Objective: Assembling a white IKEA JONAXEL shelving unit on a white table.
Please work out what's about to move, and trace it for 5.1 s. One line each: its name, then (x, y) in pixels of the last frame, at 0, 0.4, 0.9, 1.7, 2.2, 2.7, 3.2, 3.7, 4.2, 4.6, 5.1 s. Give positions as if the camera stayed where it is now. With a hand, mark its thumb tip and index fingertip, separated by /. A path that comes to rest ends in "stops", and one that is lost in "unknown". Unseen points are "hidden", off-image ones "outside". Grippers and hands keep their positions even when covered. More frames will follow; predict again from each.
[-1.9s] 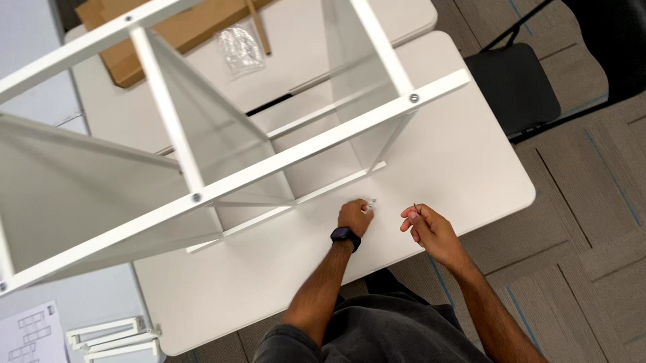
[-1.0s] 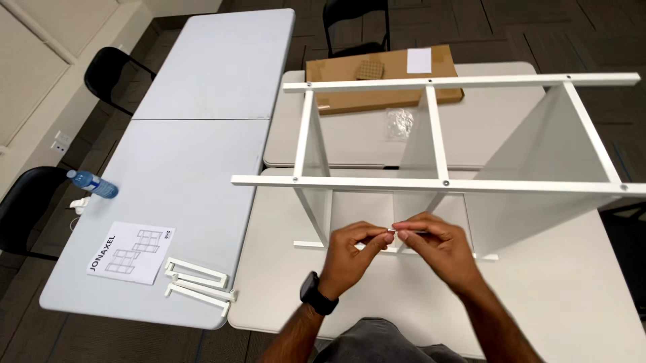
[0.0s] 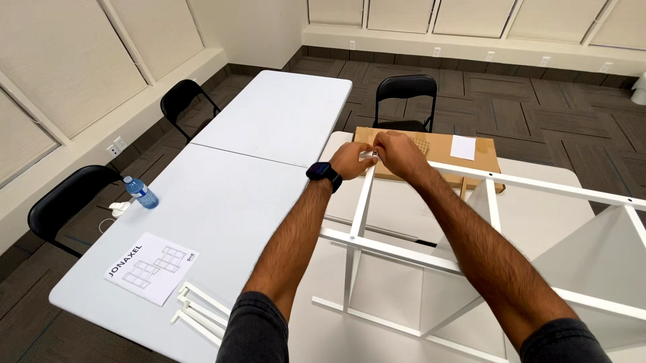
small metal Allen key: hidden hidden hidden (381, 144) (361, 144) (378, 145) (362, 143) (378, 147) (362, 144) (370, 146) (380, 147)
right hand: (376, 149)/(379, 148) (376, 148)/(379, 147) (374, 150)/(377, 149) (388, 142)/(388, 136) (373, 146)/(360, 126) (380, 140)/(375, 137) (367, 141)/(365, 130) (376, 138)/(376, 139) (365, 147)/(362, 135) (368, 147)/(362, 143) (380, 141)/(381, 140)

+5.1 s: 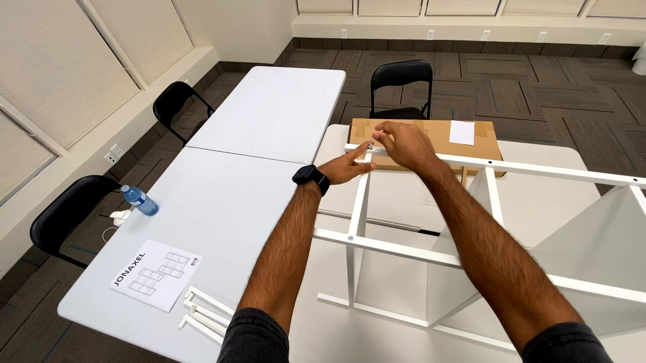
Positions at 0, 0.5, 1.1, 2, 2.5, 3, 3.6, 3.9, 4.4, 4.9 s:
long white metal rail with holes: (490, 163) (490, 163) (490, 165) (490, 160) (510, 164) (573, 170) (534, 169) (523, 169) (496, 165) (491, 168)
small metal Allen key: (374, 138) (356, 133) hidden hidden (422, 150) outside outside outside (600, 210) (573, 224)
left hand: (377, 164)/(372, 142) (377, 157)/(373, 145) (373, 152)/(371, 144) (348, 123)/(352, 128) (342, 164)/(354, 172) (501, 179)/(481, 155) (467, 159)/(474, 167) (447, 162)/(468, 163) (434, 169)/(454, 162) (444, 175)/(449, 163)
right hand: (375, 132)/(376, 130) (366, 145)/(361, 141) (390, 157)/(391, 152) (391, 153)/(397, 153) (434, 170)/(438, 162) outside outside (618, 220)/(610, 211) (588, 229)/(581, 218) (581, 234)/(574, 222)

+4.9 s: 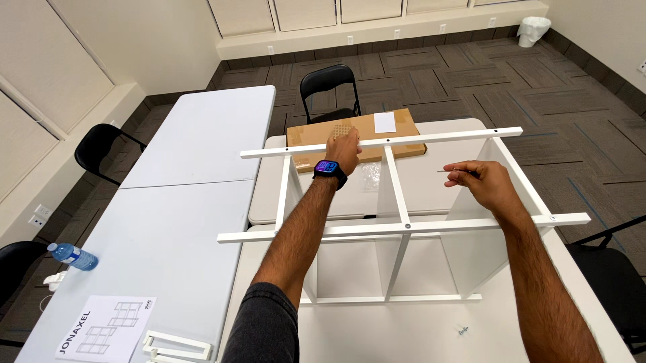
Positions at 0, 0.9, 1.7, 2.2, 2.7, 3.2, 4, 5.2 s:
small silver screw: hidden hidden (388, 126) (385, 123) (385, 125) (386, 130) (386, 138) (384, 139)
left hand: (357, 156)/(357, 145) (365, 152)/(356, 148) (388, 147)/(387, 134) (387, 146)/(386, 126) (391, 145)/(387, 134) (394, 149)/(390, 142) (379, 142)/(382, 139) (378, 146)/(381, 143)
right hand: (453, 176)/(448, 168) (457, 167)/(452, 164) (387, 128)/(390, 119) (384, 124)/(386, 116) (383, 126)/(383, 120) (387, 123)/(385, 120) (391, 133)/(388, 131) (387, 136)/(390, 135)

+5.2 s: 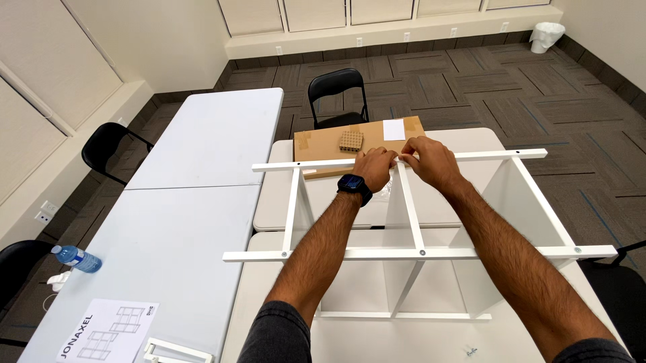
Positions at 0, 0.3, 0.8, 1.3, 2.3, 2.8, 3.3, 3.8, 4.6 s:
right hand: (403, 156)/(406, 155) (405, 158)/(405, 156) (406, 161)/(405, 159) (403, 157)/(403, 156) (399, 156)/(405, 155) (419, 147)/(421, 143) (403, 150)/(406, 150) (403, 154)/(404, 154) (409, 155)/(408, 150)

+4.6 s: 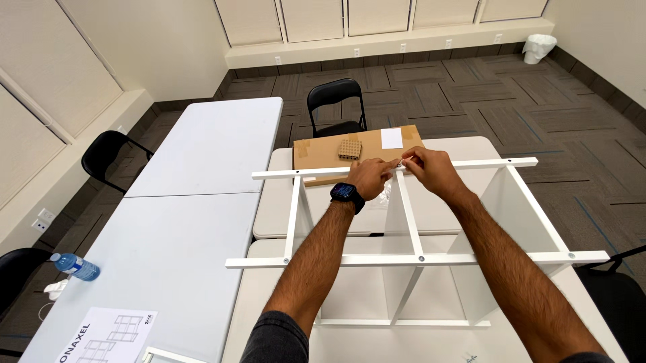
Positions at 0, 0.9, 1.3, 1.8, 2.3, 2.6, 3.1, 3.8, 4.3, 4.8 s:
small metal Allen key: (403, 159) (405, 158) (399, 159) (397, 163) (394, 150) (393, 147) (404, 150) (403, 152) (390, 146) (403, 149)
left hand: (391, 174)/(399, 164) (392, 174)/(397, 167) (390, 179)/(398, 161) (399, 176)/(399, 160) (389, 154)/(395, 151) (382, 152)/(380, 138) (394, 167)/(401, 155) (395, 170)/(399, 153) (387, 178)/(377, 147) (393, 184)/(395, 153)
right hand: (405, 164)/(404, 159) (406, 161)/(404, 157) (395, 158)/(394, 156) (396, 152)/(398, 156) (397, 151)/(399, 154) (398, 150)/(397, 143) (404, 151)/(403, 147) (399, 155)/(399, 153) (395, 149)/(396, 150) (404, 153)/(403, 148)

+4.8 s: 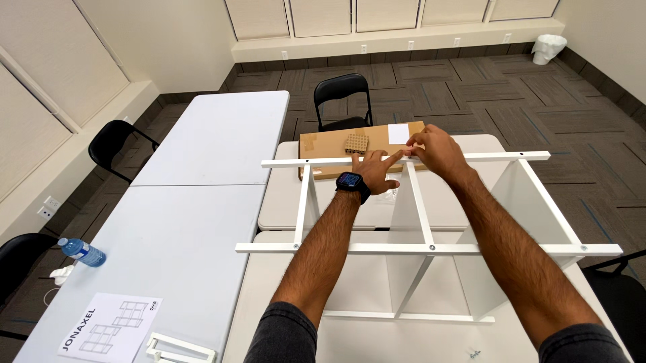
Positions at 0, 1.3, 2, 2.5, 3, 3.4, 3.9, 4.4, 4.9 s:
small metal Allen key: (411, 148) (413, 151) (421, 160) (404, 161) (412, 157) (417, 164) (390, 155) (415, 160) (402, 165)
left hand: (399, 184)/(402, 151) (389, 187)/(382, 152) stops
right hand: (411, 152)/(410, 147) (407, 152)/(408, 142) (430, 163)/(434, 166) (396, 163)/(402, 168) (412, 151)/(416, 154) (422, 169)/(427, 176) (393, 162)/(398, 163) (421, 160)/(424, 159) (398, 164)/(403, 168)

